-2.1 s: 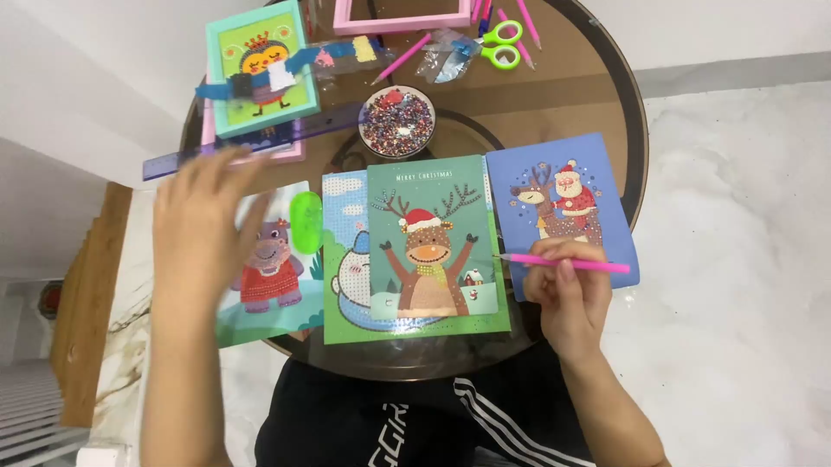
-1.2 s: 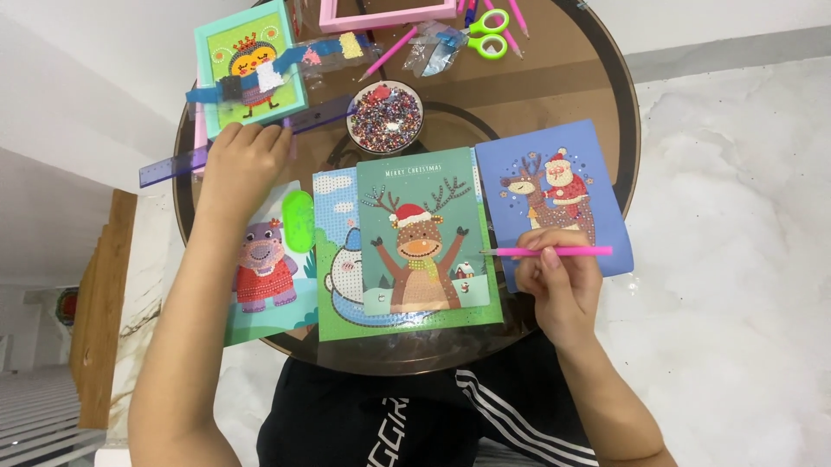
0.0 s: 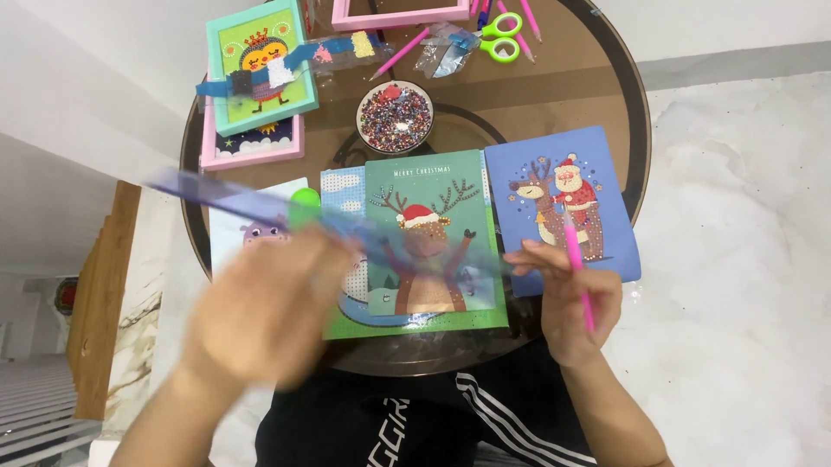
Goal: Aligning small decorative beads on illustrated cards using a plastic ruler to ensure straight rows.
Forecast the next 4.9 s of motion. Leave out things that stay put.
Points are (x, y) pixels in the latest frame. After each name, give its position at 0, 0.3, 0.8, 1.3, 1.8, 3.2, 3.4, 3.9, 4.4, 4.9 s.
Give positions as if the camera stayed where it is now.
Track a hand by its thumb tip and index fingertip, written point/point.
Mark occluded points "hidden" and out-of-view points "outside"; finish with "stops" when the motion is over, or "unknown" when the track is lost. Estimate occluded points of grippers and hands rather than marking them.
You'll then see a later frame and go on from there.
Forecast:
translucent purple plastic ruler: (340, 228) (396, 324) (435, 301) (421, 293) (427, 292) (413, 307) stops
pink bead applicator pen: (578, 269) (589, 312) (607, 264) (603, 263) (582, 260) (514, 304) (517, 300) stops
left hand: (309, 298)/(349, 252) (436, 351)/(455, 324) (410, 320)/(445, 297) (413, 315)/(435, 294) (418, 324)/(442, 297) (428, 319)/(445, 302) (428, 322)/(444, 301) (428, 333)/(447, 307) stops
right hand: (580, 298)/(568, 293) (529, 338)/(583, 341) (553, 283)/(600, 300) (533, 271)/(571, 293) (528, 265)/(549, 290) (466, 316)/(464, 289) (469, 312)/(466, 288) (467, 315)/(464, 288) (469, 314)/(465, 287) (462, 319)/(463, 283)

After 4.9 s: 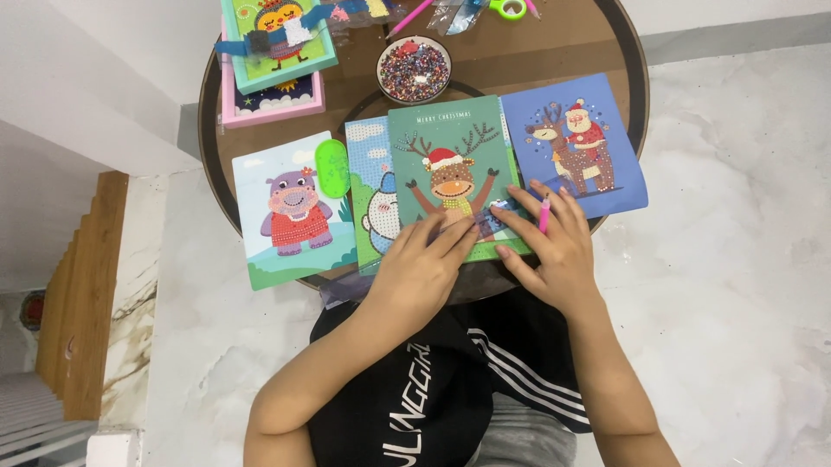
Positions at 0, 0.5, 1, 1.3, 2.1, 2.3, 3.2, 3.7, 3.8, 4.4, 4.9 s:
translucent purple plastic ruler: (451, 239) (452, 235) (453, 234) (453, 235) (453, 235) (453, 236) (452, 236) (446, 236) (447, 235) (473, 235) (529, 317)
pink bead applicator pen: (544, 215) (538, 220) (540, 218) (544, 215) (543, 213) (543, 213) (546, 211) (550, 215) (558, 214) (607, 224) (685, 309)
left hand: (455, 260)/(476, 231) (454, 260)/(474, 233) (455, 261)/(475, 234) (459, 260)/(475, 233) (445, 262)/(475, 234) (440, 264)/(474, 235) (427, 265)/(475, 228) (428, 265)/(476, 233) (434, 265)/(476, 234) (492, 304)/(505, 294) (490, 286)/(454, 305)
right hand: (494, 244)/(492, 211) (496, 243)/(490, 214) (497, 241)/(492, 216) (498, 242)/(493, 216) (499, 239)/(494, 219) (499, 239)/(494, 219) (499, 240)/(495, 214) (497, 243)/(495, 212) (496, 243)/(498, 207) (546, 242)/(555, 206) (603, 319)/(612, 290)

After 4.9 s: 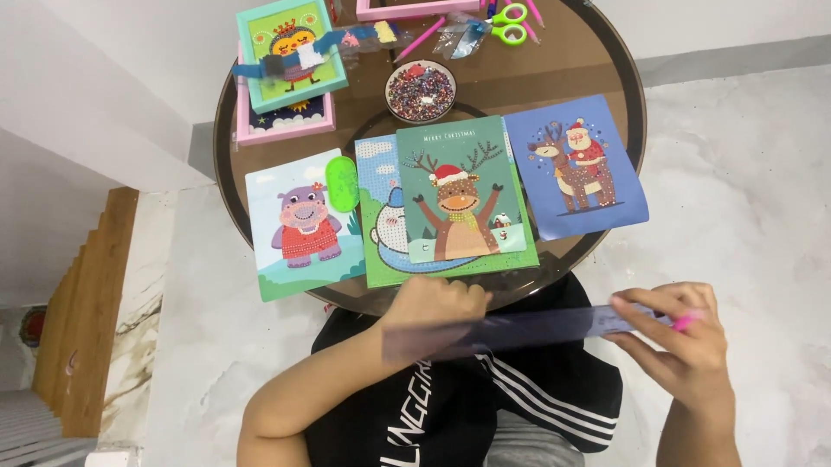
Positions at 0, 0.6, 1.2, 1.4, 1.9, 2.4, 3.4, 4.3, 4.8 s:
translucent purple plastic ruler: (532, 330) (525, 328) (522, 326) (521, 328) (520, 329) (514, 334) (497, 342) (481, 286) (417, 252)
pink bead applicator pen: (686, 320) (645, 317) (639, 325) (641, 329) (642, 329) (638, 334) (631, 329) (573, 257) (544, 139)
left hand: (493, 298)/(458, 318) (435, 289)/(446, 306) (475, 279)/(447, 311) (477, 282)/(447, 310) (490, 291)/(452, 303) (520, 381)/(526, 262) (505, 361)/(536, 317) (500, 309)/(497, 254) (434, 254)/(423, 212)
right hand: (605, 331)/(613, 302) (586, 333)/(582, 304) (587, 332)/(587, 307) (588, 332)/(589, 309) (590, 333)/(590, 311) (584, 336)/(582, 313) (563, 325)/(571, 303) (515, 254)/(512, 228) (475, 195)/(482, 128)

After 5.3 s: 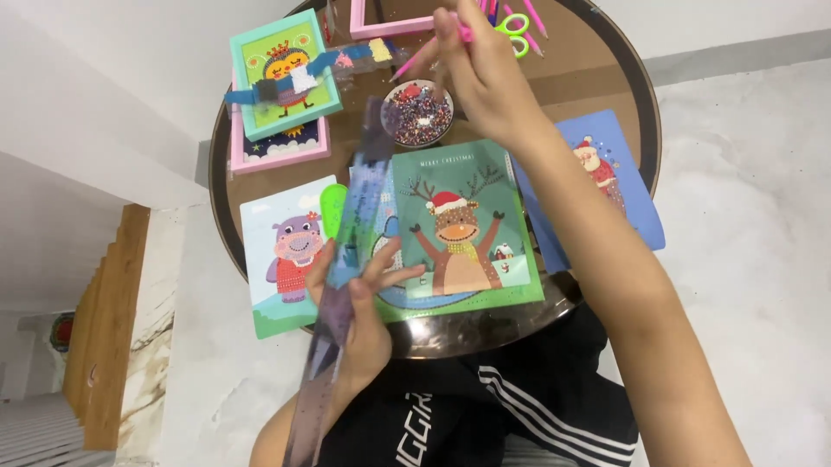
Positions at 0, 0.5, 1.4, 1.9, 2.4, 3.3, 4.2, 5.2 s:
translucent purple plastic ruler: (338, 285) (314, 277) (318, 274) (316, 270) (391, 288) (389, 284) (398, 275) (392, 276)
pink bead applicator pen: (465, 32) (444, 79) (412, 96) (420, 78) (397, 86) (370, 114) (363, 114) (375, 102)
left hand: (356, 284)/(339, 247) (319, 278)/(307, 244) (324, 276)/(311, 240) (332, 274)/(312, 244) (355, 311)/(391, 282) (388, 302)/(405, 283) (405, 295)/(406, 277) (404, 286)/(408, 266)
right hand: (439, 21)/(421, 14) (435, 60)/(434, 86) (408, 99)/(393, 99) (419, 79)/(403, 75) (412, 108)/(385, 90) (394, 126)/(361, 120) (385, 127)/(356, 120) (396, 119)/(366, 106)

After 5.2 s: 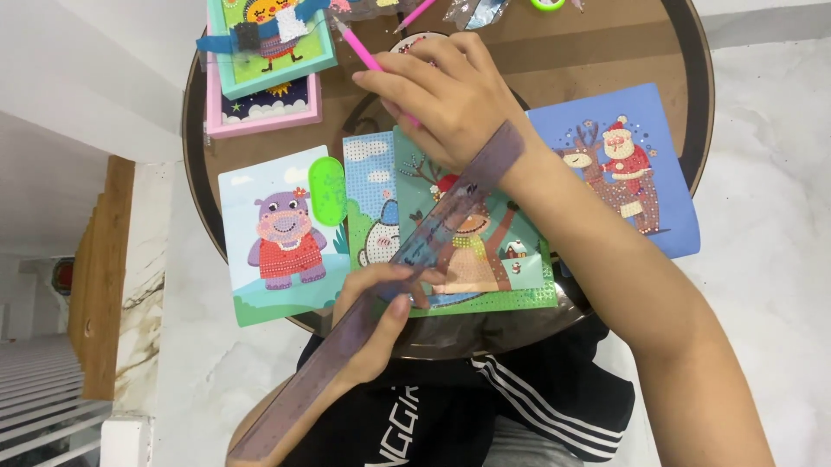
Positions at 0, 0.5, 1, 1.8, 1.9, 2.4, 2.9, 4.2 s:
translucent purple plastic ruler: (387, 288) (391, 290) (395, 307) (404, 297) (403, 292) (408, 317) (418, 332) (415, 307)
left hand: (401, 302)/(407, 277) (420, 298)/(406, 265) (434, 307)/(420, 272) (438, 307)/(424, 278) (435, 294)/(426, 266) (443, 319)/(439, 301) (444, 348)/(443, 329) (464, 319)/(445, 279)

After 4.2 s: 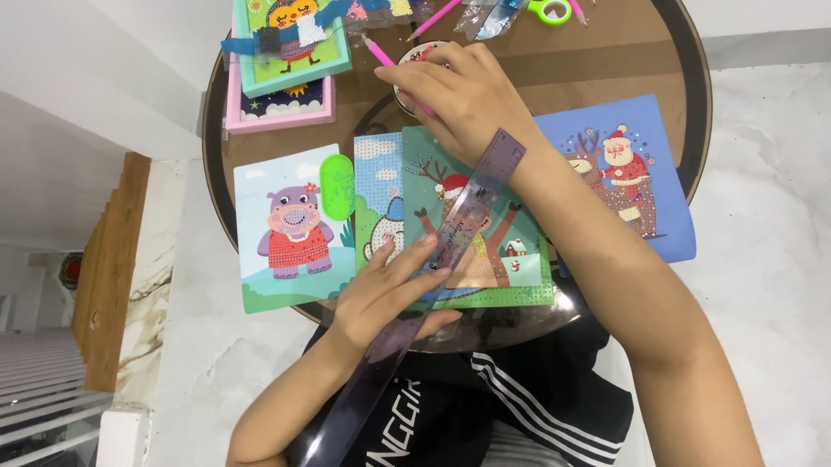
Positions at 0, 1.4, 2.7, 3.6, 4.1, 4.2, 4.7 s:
translucent purple plastic ruler: (413, 296) (376, 349) (414, 321) (399, 301) (392, 305) (392, 297) (411, 294)
pink bead applicator pen: (395, 70) (400, 84) (375, 75) (365, 126) (348, 155) (354, 153) (367, 128)
left hand: (460, 310)/(442, 268) (407, 450)/(373, 465) (417, 405)/(421, 439) (403, 390)/(415, 423) (404, 386)/(410, 431) (400, 397)/(396, 426) (438, 374)/(407, 407)
right hand: (409, 90)/(382, 74) (395, 104)/(384, 83) (361, 157)/(390, 131) (364, 178)/(406, 161) (350, 209)/(402, 182) (351, 203)/(409, 182) (369, 193)/(423, 170)

